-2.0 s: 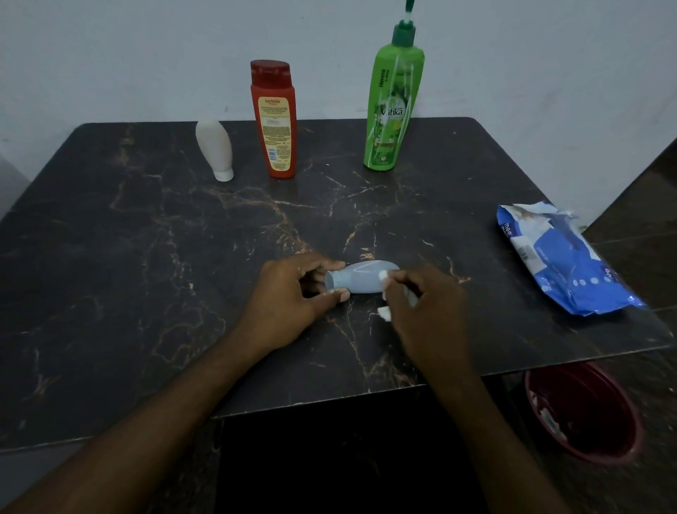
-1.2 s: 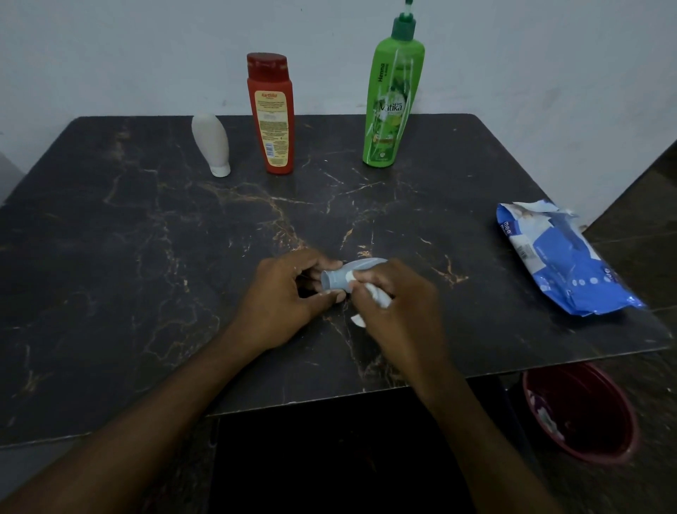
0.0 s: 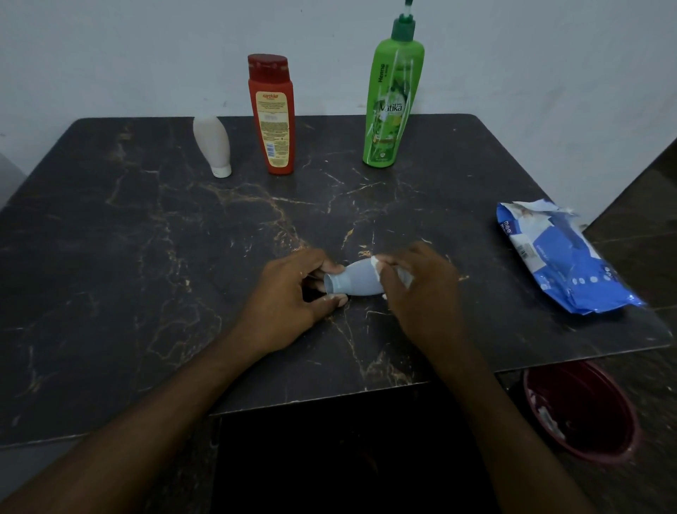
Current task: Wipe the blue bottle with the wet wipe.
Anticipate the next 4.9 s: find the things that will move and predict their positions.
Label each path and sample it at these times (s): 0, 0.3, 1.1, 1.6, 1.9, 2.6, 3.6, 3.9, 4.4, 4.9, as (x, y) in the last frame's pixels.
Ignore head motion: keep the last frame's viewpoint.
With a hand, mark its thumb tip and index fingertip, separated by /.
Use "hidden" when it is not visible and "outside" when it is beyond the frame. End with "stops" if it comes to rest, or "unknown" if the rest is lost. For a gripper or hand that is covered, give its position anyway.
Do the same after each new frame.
small blue bottle: (360, 278) (355, 270) (360, 275) (363, 275) (343, 281) (350, 277) (359, 265) (353, 254) (341, 231) (340, 230)
white wet wipe: (389, 272) (360, 288) (387, 273) (401, 271) (367, 281) (377, 280) (393, 252) (401, 255) (367, 266) (374, 254)
left hand: (343, 298)/(338, 272) (341, 297)/(336, 275) (343, 284)/(340, 256) (343, 289)/(341, 263) (341, 293)/(336, 268) (343, 297)/(334, 273) (340, 281)/(337, 248) (332, 272)/(327, 241) (320, 258)/(318, 237) (319, 255)/(320, 240)
right hand: (384, 262)/(382, 257) (350, 279)/(343, 271) (382, 262)/(378, 253) (397, 261)/(397, 253) (357, 270)/(351, 265) (367, 271)/(359, 255) (397, 251)/(391, 235) (404, 245)/(399, 232) (372, 246)/(366, 241) (375, 232)/(374, 228)

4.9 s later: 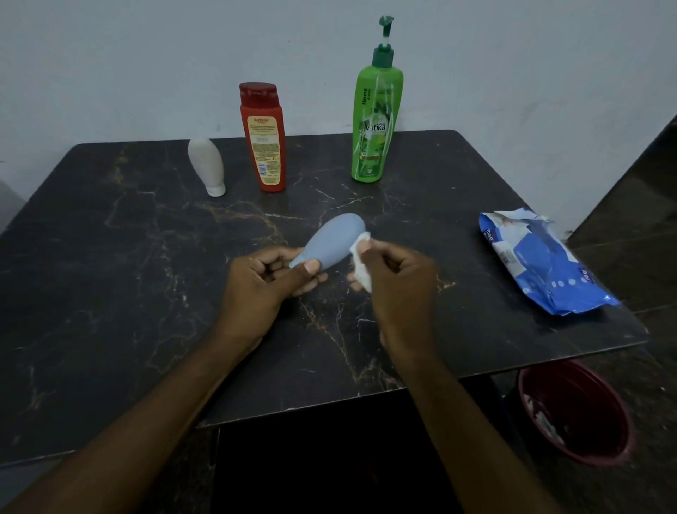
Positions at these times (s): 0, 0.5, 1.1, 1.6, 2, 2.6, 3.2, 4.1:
small blue bottle: (330, 243) (340, 266) (338, 277) (336, 276) (320, 280) (330, 285) (330, 285) (336, 278)
white wet wipe: (362, 264) (384, 257) (342, 267) (381, 295) (379, 296) (363, 275) (368, 279) (365, 295)
left hand: (311, 267)/(311, 253) (321, 282)/(319, 251) (329, 287)/(325, 257) (325, 275)/(314, 240) (331, 267)/(334, 250) (348, 294)/(340, 281) (348, 295)/(337, 280) (348, 294)/(331, 285)
right hand: (362, 244)/(360, 239) (383, 249)/(379, 241) (359, 284)/(346, 262) (369, 285)/(368, 280) (361, 286)/(361, 282) (362, 268)/(363, 276) (364, 275)/(365, 276) (355, 286)/(351, 285)

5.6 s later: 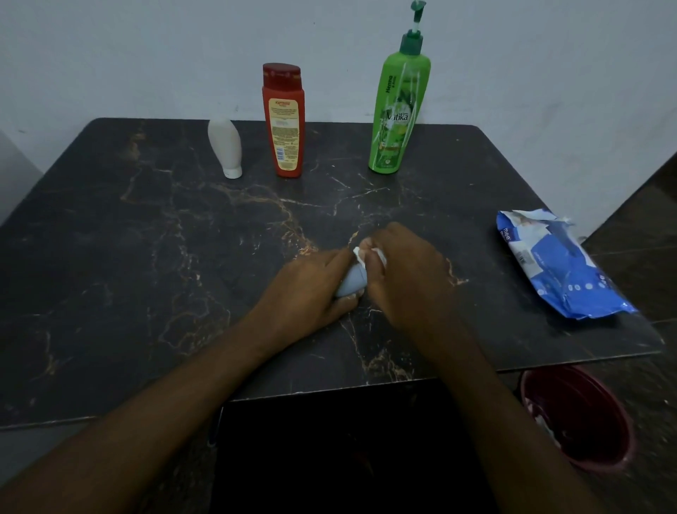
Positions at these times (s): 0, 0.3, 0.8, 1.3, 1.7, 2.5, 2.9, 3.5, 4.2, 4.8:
small blue bottle: (349, 282) (345, 278) (346, 276) (343, 278) (334, 261) (334, 273) (333, 273) (334, 274) (333, 271) (342, 279)
white wet wipe: (370, 254) (377, 273) (375, 266) (380, 264) (374, 278) (376, 270) (372, 260) (373, 269) (374, 263) (374, 281)
left hand: (359, 294)/(354, 265) (364, 288)/(345, 268) (355, 288)/(346, 269) (365, 295)/(351, 277) (355, 262)/(335, 260) (350, 277)/(345, 276) (350, 282)/(344, 279) (351, 280)/(345, 279) (348, 279)/(343, 276) (372, 294)/(347, 275)
right hand: (372, 245)/(370, 253) (375, 269)/(374, 271) (375, 263)/(376, 264) (374, 252)/(362, 250) (369, 266)/(356, 264) (366, 265)/(363, 263) (363, 254)/(359, 254) (364, 263)/(363, 262) (371, 254)/(366, 251) (360, 277)/(355, 274)

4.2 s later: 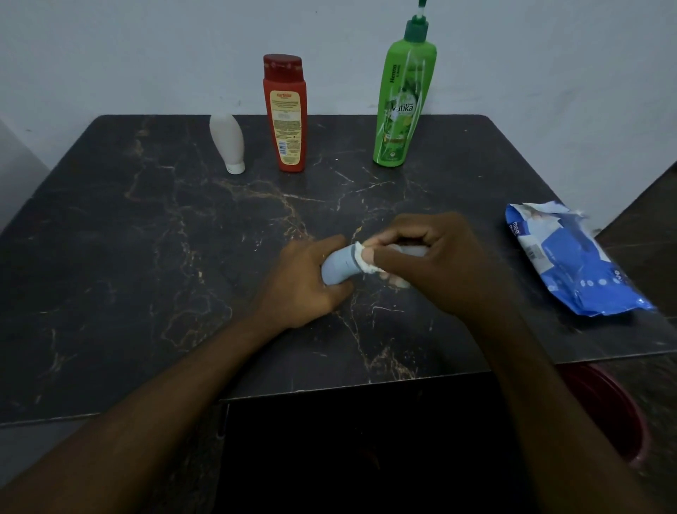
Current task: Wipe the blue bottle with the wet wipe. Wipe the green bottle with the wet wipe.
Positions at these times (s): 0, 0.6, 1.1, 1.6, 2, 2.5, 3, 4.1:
small blue bottle: (334, 268) (343, 275) (343, 214) (352, 129) (351, 114) (347, 136) stops
white wet wipe: (376, 260) (376, 277) (391, 238) (403, 197) (401, 178) (402, 179) (403, 179) (410, 173)
left hand: (349, 276)/(345, 272) (374, 290)/(349, 272) (331, 213)/(332, 197) (347, 122)/(354, 95) (349, 104)/(356, 87) (346, 127)/(352, 112) (348, 131)/(353, 115) (431, 39)/(404, 41)
right hand: (372, 250)/(367, 248) (361, 273)/(356, 271) (383, 231)/(378, 224) (407, 187)/(404, 185) (396, 175)/(394, 175) (400, 174)/(397, 172) (399, 174)/(396, 173) (406, 166)/(404, 169)

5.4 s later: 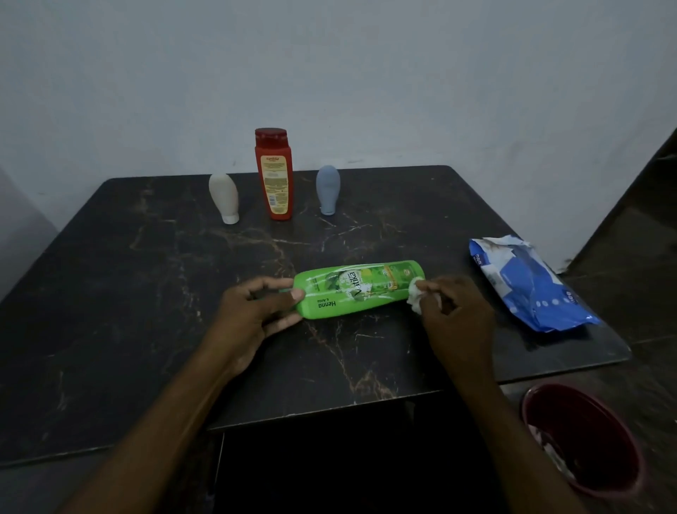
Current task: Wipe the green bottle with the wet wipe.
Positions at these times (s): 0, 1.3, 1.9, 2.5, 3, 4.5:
white wet wipe: (418, 296) (411, 280) (394, 286) (325, 305) (316, 309) (333, 302)
left hand: (298, 297)/(296, 288) (302, 310)/(298, 310) (303, 314)/(299, 309) (304, 316)/(303, 308) (303, 319)/(302, 309) (306, 323)/(304, 309)
right hand: (426, 290)/(420, 285) (413, 267)/(412, 276) (391, 276)/(393, 277) (324, 302)/(321, 293) (321, 306)/(315, 304) (332, 296)/(328, 292)

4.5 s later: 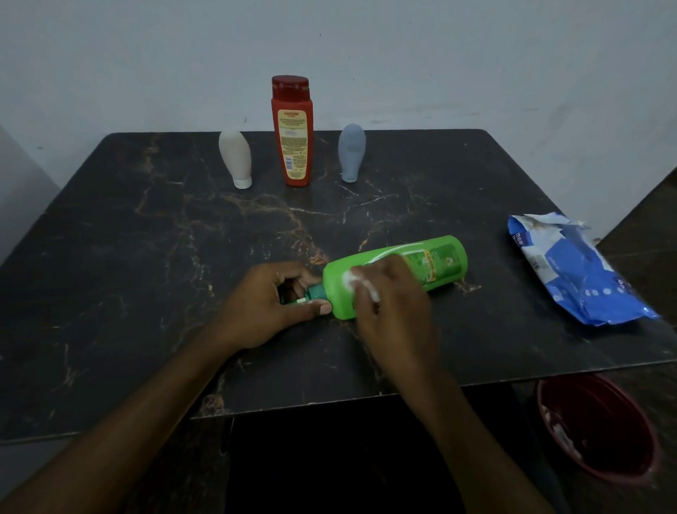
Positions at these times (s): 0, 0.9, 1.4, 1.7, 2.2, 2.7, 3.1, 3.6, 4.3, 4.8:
white wet wipe: (359, 283) (353, 273) (433, 241) (332, 267) (378, 261) (465, 254) (412, 267) (411, 260) (470, 245) (454, 256)
left hand: (329, 305)/(326, 289) (331, 307)/(323, 288) (331, 307)/(318, 285) (331, 306)/(318, 283) (333, 307)/(318, 285) (333, 307)/(322, 285) (330, 302)/(320, 277) (335, 300)/(329, 274) stops
right hand: (359, 276)/(353, 271) (355, 267)/(349, 260) (440, 240)/(439, 244) (337, 273)/(333, 260) (381, 260)/(375, 254) (466, 248)/(465, 253) (413, 265)/(408, 256) (415, 257)/(407, 247) (477, 240)/(475, 244) (457, 249)/(454, 256)

